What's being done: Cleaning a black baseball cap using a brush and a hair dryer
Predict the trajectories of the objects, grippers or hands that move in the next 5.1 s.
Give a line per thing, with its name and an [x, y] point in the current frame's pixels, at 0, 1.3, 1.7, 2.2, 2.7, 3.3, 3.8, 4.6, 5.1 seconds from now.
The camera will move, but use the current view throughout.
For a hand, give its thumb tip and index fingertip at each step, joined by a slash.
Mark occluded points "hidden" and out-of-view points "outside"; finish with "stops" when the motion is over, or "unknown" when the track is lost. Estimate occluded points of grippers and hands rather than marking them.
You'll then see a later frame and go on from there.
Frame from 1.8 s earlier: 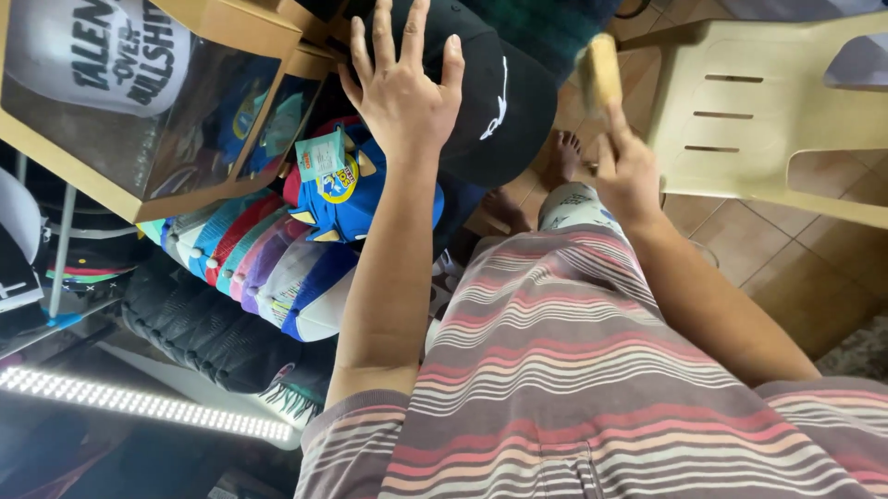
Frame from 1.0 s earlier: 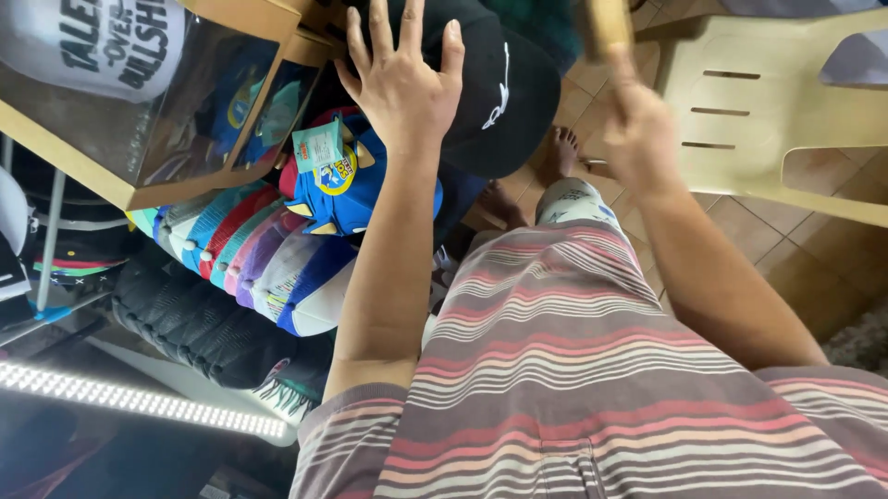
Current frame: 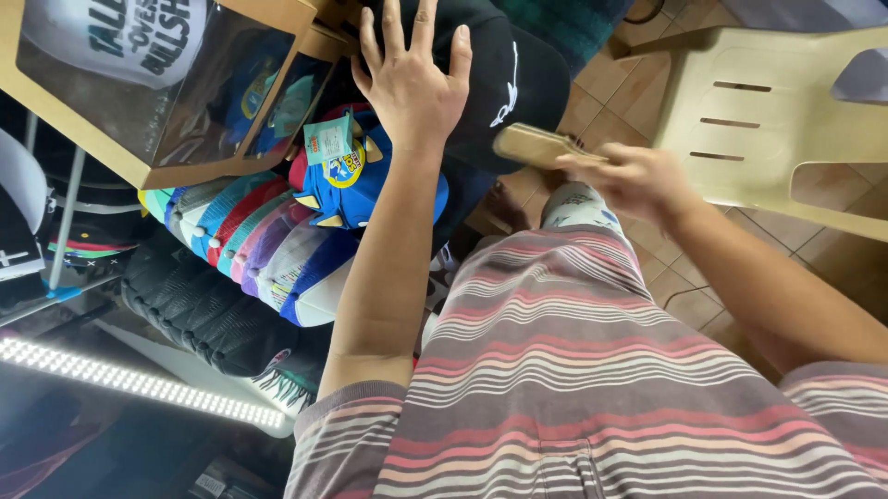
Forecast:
wooden brush: [547, 151] [582, 15] [527, 50] [528, 63] [524, 31] [571, 51] outside [541, 5] [541, 5]
black baseball cap with white script logo: [493, 78] [493, 78] [493, 78] [493, 78] [493, 78] [493, 78] [455, 84] [478, 92] [473, 95]
left hand: [461, 36]/outside [459, 35]/outside [458, 38]/outside [457, 37]/outside [400, 67]/[386, 34] [436, 207]/[427, 182] [382, 139]/[396, 124] [384, 137]/[403, 131] [439, 160]/[435, 154]
right hand: [594, 164]/[562, 164] [573, 38]/[596, 1] [528, 101]/[545, 58] [530, 119]/[546, 72] [542, 98]/[546, 46] [591, 112]/[599, 82] outside outside/[507, 31] outside

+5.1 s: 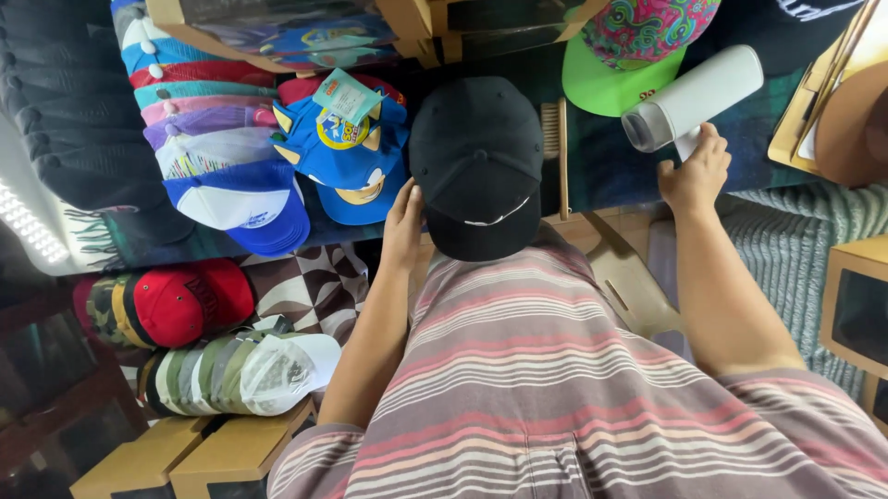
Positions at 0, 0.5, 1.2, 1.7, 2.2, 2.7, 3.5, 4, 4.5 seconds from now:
white hair dryer: [694, 103] [647, 181] [572, 228] [616, 136] [652, 52] [627, 78] [631, 110] [628, 150] [624, 179]
black baseball cap with white script logo: [477, 166] [492, 157] [488, 151] [494, 154] [488, 156] [476, 157] [471, 159] [477, 161] [484, 164]
left hand: [416, 190]/[416, 177] [452, 218]/[447, 204] [445, 228]/[442, 220] [447, 226]/[443, 215] [448, 225]/[445, 217] [452, 211]/[445, 205] [450, 215]/[436, 211] [454, 210]/[446, 207] [453, 222]/[449, 217]
right hand: [669, 163]/[703, 126] [604, 234]/[603, 225] [558, 275]/[553, 263] [576, 190]/[585, 217] [645, 103]/[633, 105] [636, 119]/[630, 123] [629, 151]/[633, 166] [623, 185]/[620, 190] [614, 216]/[606, 219]

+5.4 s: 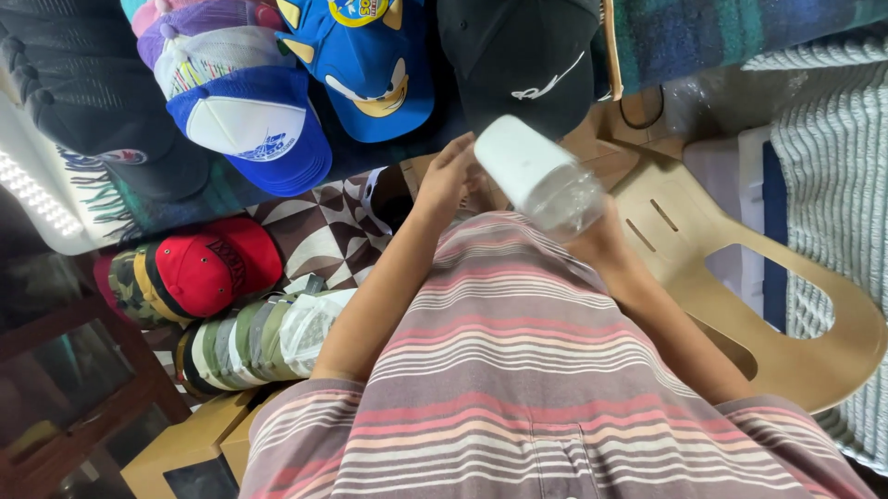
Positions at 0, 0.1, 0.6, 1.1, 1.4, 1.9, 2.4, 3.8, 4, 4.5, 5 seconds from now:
white hair dryer: [538, 175] [514, 179] [451, 160] [538, 180] [596, 161] [676, 86] outside outside outside outside outside
black baseball cap with white script logo: [520, 58] [520, 58] [520, 58] [520, 58] [520, 58] [520, 58] [520, 58] [520, 58] [520, 58] [514, 50] [511, 25]
left hand: [477, 146]/[475, 137] [454, 130]/[477, 130] [433, 135]/[480, 134] [414, 145]/[469, 130] [415, 139]/[471, 126] [422, 127]/[474, 117] [429, 108]/[473, 86] outside [495, 29]/[444, 24] outside outside
right hand: [553, 222]/[561, 195] [537, 214]/[540, 195] [487, 199]/[491, 158] [559, 216]/[560, 198] [578, 208]/[593, 191] [640, 132]/[644, 129] [699, 19]/[693, 22] [555, 33]/outside [538, 93]/[498, 36] [513, 2]/outside outside

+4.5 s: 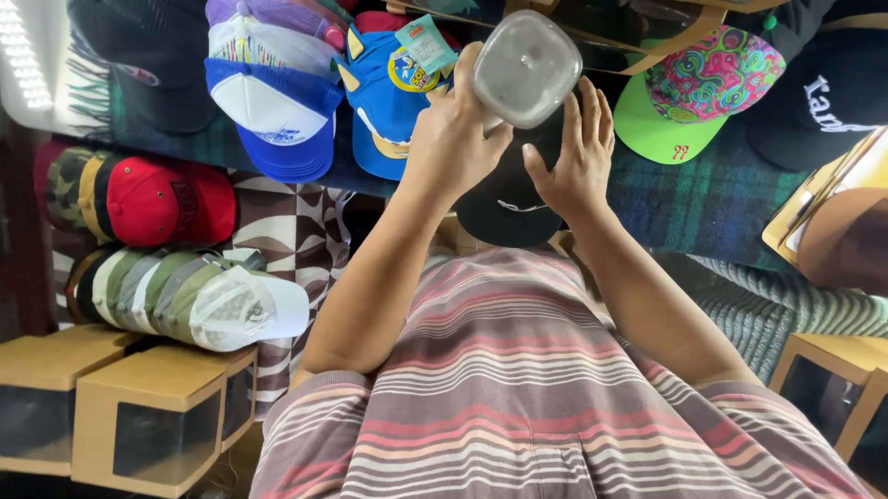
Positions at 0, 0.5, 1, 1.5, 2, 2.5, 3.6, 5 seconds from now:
white hair dryer: [524, 72] [446, 47] [411, 57] [403, 90] [395, 128] [396, 175] [457, 246] [601, 53]
black baseball cap with white script logo: [516, 166] [522, 149] [519, 151] [518, 155] [520, 156] [523, 154] [519, 150] [514, 168]
left hand: [507, 123]/[480, 47] [458, 101]/[424, 65] [419, 105]/[400, 82] [405, 129]/[399, 112] [396, 162]/[398, 164] [405, 206]/[399, 197] [481, 269]/[482, 271] [582, 121]/[558, 38]
right hand: [527, 145]/[567, 92] [529, 140]/[565, 90] [529, 140]/[561, 93] [524, 142]/[558, 95] [524, 143]/[557, 96] [531, 142]/[564, 93] [532, 157]/[539, 82] [549, 153]/[579, 79]

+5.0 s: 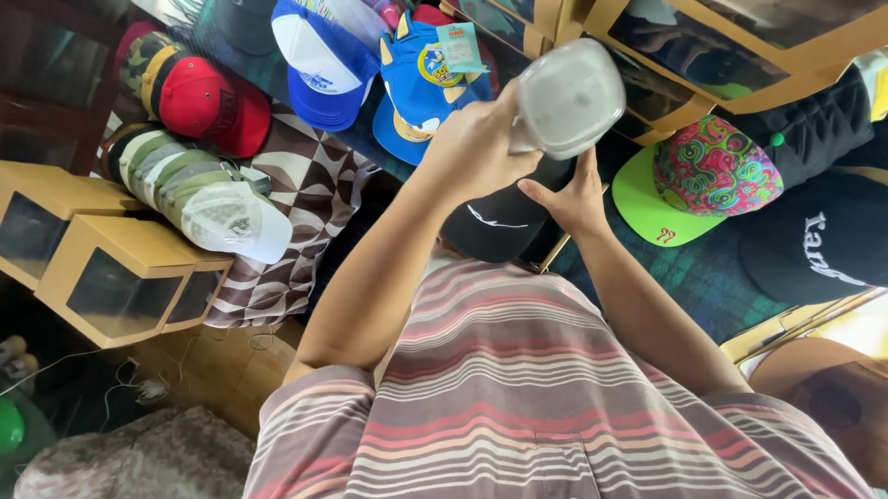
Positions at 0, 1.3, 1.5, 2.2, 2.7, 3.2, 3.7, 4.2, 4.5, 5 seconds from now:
white hair dryer: [566, 100] [465, 80] [434, 38] [560, 121] [429, 68] [392, 103] [391, 123] [475, 103] [524, 114] [509, 116]
black baseball cap with white script logo: [505, 194] [505, 174] [502, 171] [500, 207] [499, 174] [499, 173] [485, 172] [473, 193] [495, 203] [493, 204]
left hand: [535, 154]/[533, 73] [437, 122]/[438, 46] [419, 90]/[402, 12] [511, 158]/[535, 78] [418, 110]/[416, 93] [381, 134]/[391, 133] [381, 156]/[385, 152] [447, 155]/[458, 89] [497, 150]/[495, 66] [485, 151]/[485, 76]
right hand: [522, 183]/[577, 130] [534, 184]/[580, 161] [533, 181]/[579, 160] [542, 189]/[591, 179] [528, 180]/[575, 159] [532, 182]/[574, 161] [501, 158]/[508, 111] [485, 173]/[560, 128] [502, 182]/[572, 147] [505, 179]/[589, 160]

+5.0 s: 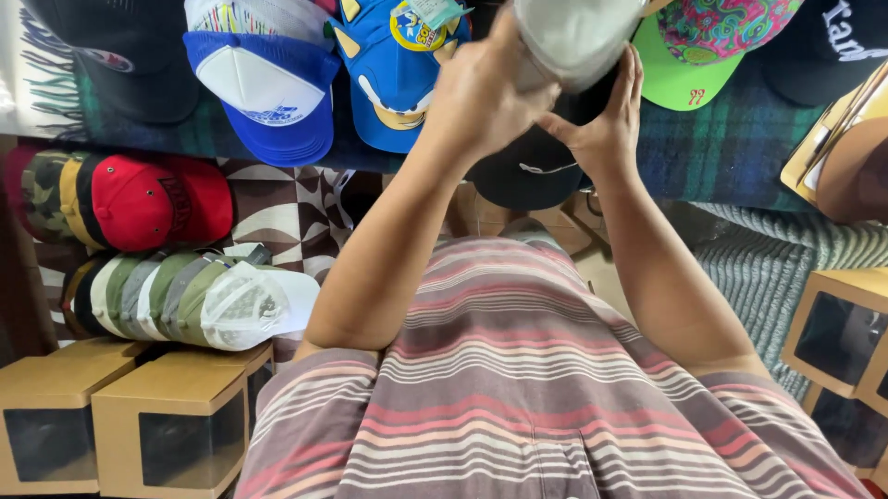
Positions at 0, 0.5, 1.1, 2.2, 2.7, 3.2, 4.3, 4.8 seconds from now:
white hair dryer: [572, 36] [439, 87] [412, 160] [475, 236] [508, 226] [548, 233] [667, 131] [663, 130]
black baseball cap with white script logo: [538, 147] [549, 107] [536, 113] hidden hidden [523, 105] stops
left hand: [553, 90]/[526, 2] [452, 136]/[441, 126] [431, 190]/[418, 173] [507, 240]/[506, 248] [539, 237]/[518, 244] [573, 253]/[513, 232] [619, 176]/[617, 147] [482, 185]/[445, 175]
right hand: [541, 115]/[630, 48] [544, 110]/[631, 42] [529, 95]/[513, 41] unknown

